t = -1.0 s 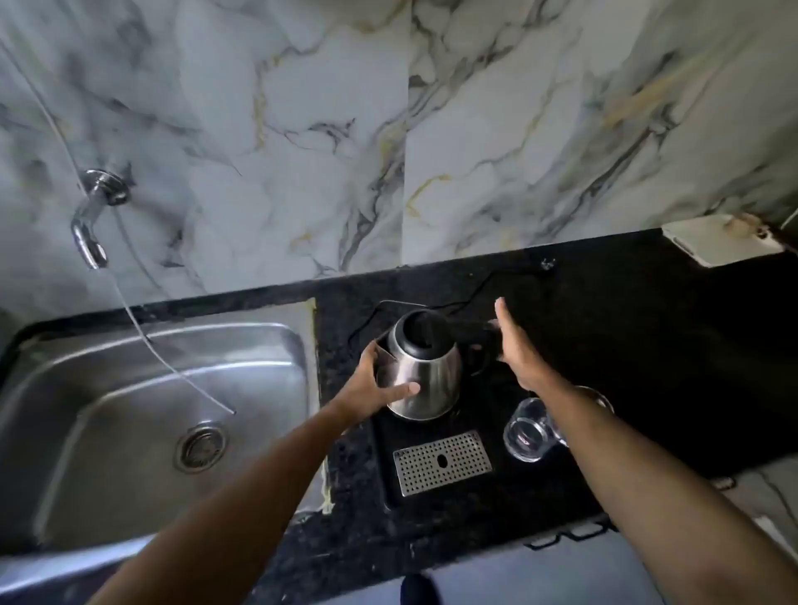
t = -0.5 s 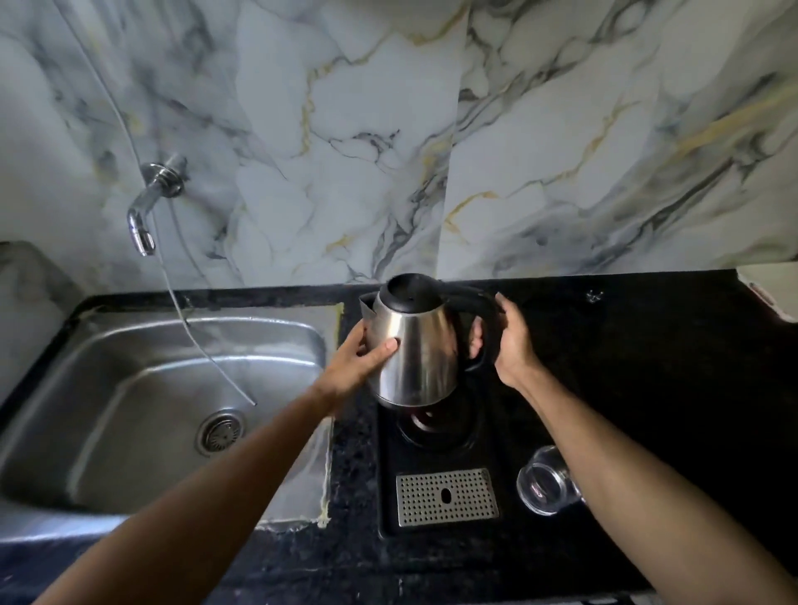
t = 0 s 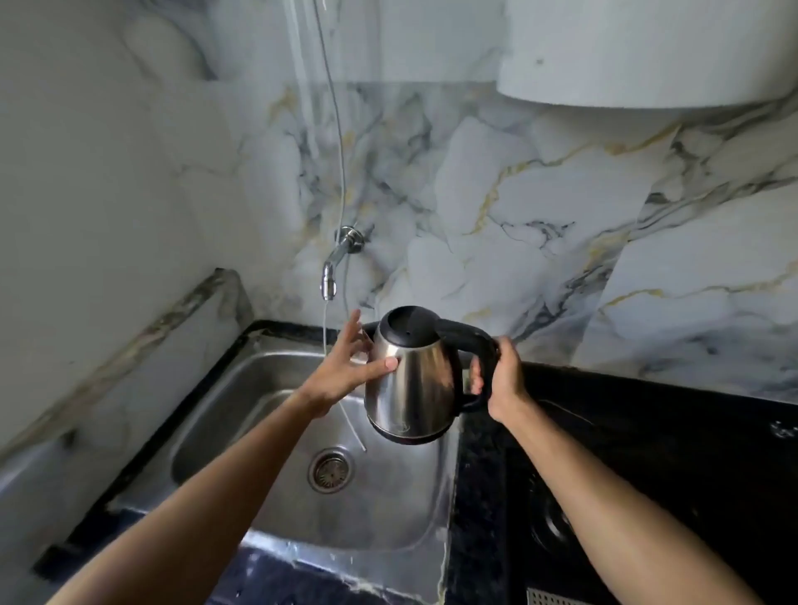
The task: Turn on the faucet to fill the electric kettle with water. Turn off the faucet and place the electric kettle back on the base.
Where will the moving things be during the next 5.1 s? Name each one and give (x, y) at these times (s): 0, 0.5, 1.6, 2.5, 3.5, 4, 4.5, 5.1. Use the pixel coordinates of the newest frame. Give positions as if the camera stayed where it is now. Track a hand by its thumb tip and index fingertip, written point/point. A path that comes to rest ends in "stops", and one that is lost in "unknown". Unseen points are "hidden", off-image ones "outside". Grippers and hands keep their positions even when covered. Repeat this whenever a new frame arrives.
stainless steel electric kettle: (413, 378) (354, 363) (339, 354) (337, 355) (337, 358) (335, 359) (335, 356) (364, 383)
left hand: (400, 366)/(370, 314) (361, 333)/(350, 307) (333, 293)/(326, 293) (286, 236)/(324, 272) (288, 238)/(324, 271) (327, 282)/(324, 275) (340, 286)/(329, 279) (358, 328)/(362, 307)
right hand: (489, 338)/(476, 370) (419, 336)/(405, 360) (393, 331)/(382, 348) (390, 328)/(376, 344) (388, 330)/(376, 348) (387, 331)/(374, 349) (388, 328)/(375, 344) (427, 354)/(413, 375)

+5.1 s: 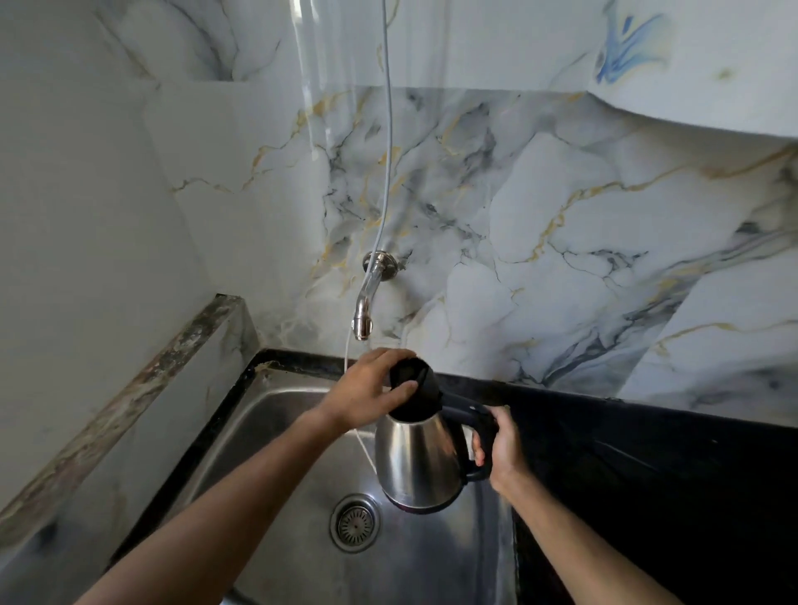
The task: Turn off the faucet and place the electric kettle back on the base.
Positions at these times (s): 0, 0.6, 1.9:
stainless steel electric kettle: (420, 449) (533, 503) (706, 601)
left hand: (413, 384)/(413, 356) (521, 455)/(533, 425) (664, 515)/(672, 547)
right hand: (487, 408)/(476, 436) (619, 460)/(608, 493) outside

